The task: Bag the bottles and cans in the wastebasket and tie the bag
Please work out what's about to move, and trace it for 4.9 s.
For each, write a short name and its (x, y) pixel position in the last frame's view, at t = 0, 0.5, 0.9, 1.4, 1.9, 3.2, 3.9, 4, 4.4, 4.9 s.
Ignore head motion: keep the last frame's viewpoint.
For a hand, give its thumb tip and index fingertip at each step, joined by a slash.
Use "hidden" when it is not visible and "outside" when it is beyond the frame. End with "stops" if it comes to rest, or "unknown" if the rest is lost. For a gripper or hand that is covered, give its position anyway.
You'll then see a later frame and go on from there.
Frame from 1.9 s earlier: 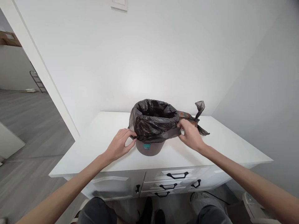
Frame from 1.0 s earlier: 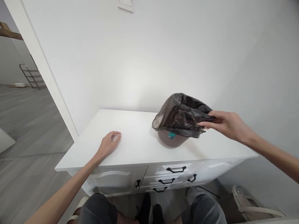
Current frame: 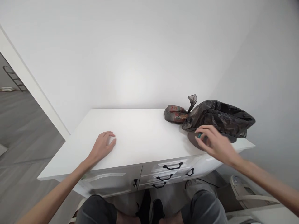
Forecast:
translucent black plastic bag: (178, 114) (178, 114) (178, 114) (178, 114) (178, 114) (175, 114) (172, 114) (171, 114) stops
left hand: (116, 139)/(115, 137) (125, 130)/(119, 124) (128, 124)/(123, 119) stops

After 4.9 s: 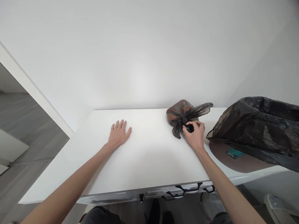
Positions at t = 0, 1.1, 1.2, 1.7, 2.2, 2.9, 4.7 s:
translucent black plastic bag: (184, 116) (147, 124) (147, 124) (144, 123) (144, 124) (144, 127) (143, 123)
left hand: (130, 128)/(126, 122) (141, 131)/(146, 123) (142, 131)/(147, 124) (141, 131)/(144, 127) (134, 126)/(133, 120) (140, 129)/(143, 128) (132, 122)/(133, 118)
right hand: (185, 127)/(187, 124) (152, 135)/(153, 138) (152, 135)/(153, 138) (149, 135)/(150, 133) (153, 132)/(153, 134) (148, 137)/(147, 134) (152, 133)/(152, 133)

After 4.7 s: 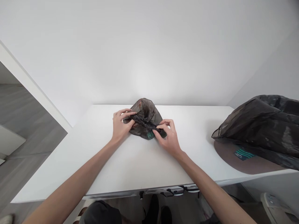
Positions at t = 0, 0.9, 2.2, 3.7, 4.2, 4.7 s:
translucent black plastic bag: (145, 119) (145, 119) (134, 155) (130, 163) stops
left hand: (134, 118)/(136, 113) (130, 111)/(133, 114) (126, 201)/(133, 188) unknown
right hand: (155, 130)/(156, 130) (167, 124)/(166, 126) (142, 183)/(141, 177) (191, 150)/(189, 146) stops

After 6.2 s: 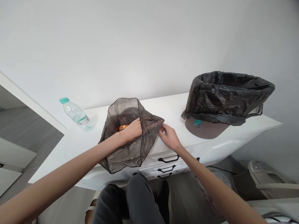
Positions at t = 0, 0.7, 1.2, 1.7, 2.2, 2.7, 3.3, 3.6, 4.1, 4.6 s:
translucent black plastic bag: (130, 134) (132, 135) (137, 139) (136, 139) (135, 139) (129, 140) (132, 140) (133, 145) stops
clear bottle with teal cap: hidden (116, 124) (43, 136) (60, 128) stops
orange soda can: (123, 128) (123, 128) (123, 128) (123, 128) hidden hidden (95, 145) (40, 158) (54, 151) (54, 150)

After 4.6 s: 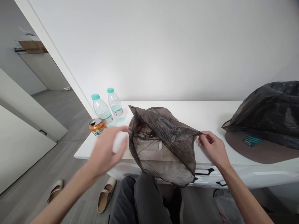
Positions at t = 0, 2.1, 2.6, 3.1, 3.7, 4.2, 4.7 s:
translucent black plastic bag: (163, 143) (167, 157) (171, 157) (156, 154) (152, 156) (159, 137) (159, 142)
orange soda can: (143, 131) (80, 150) (85, 143) stops
left hand: (126, 138)/(126, 125) (88, 151)/(63, 134) unknown
right hand: (199, 135)/(198, 137) (198, 140)/(200, 140) (201, 140)/(202, 140) (199, 160)/(197, 154) (163, 133)/(160, 127) (186, 131)/(190, 128) (183, 147)/(177, 134)

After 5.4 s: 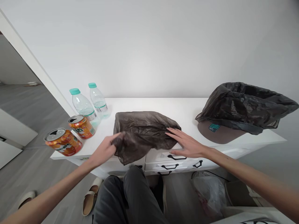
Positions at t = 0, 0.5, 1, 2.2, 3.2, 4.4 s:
translucent black plastic bag: (144, 133) (138, 126) (154, 132) (150, 125) (151, 136) (158, 123)
left hand: (123, 142)/(128, 142) (167, 150)/(171, 135) unknown
right hand: (171, 152)/(165, 133) (170, 130)/(169, 136) (178, 148)/(175, 134) (149, 122)/(149, 116) (153, 132)/(153, 134) (156, 123)/(157, 116)

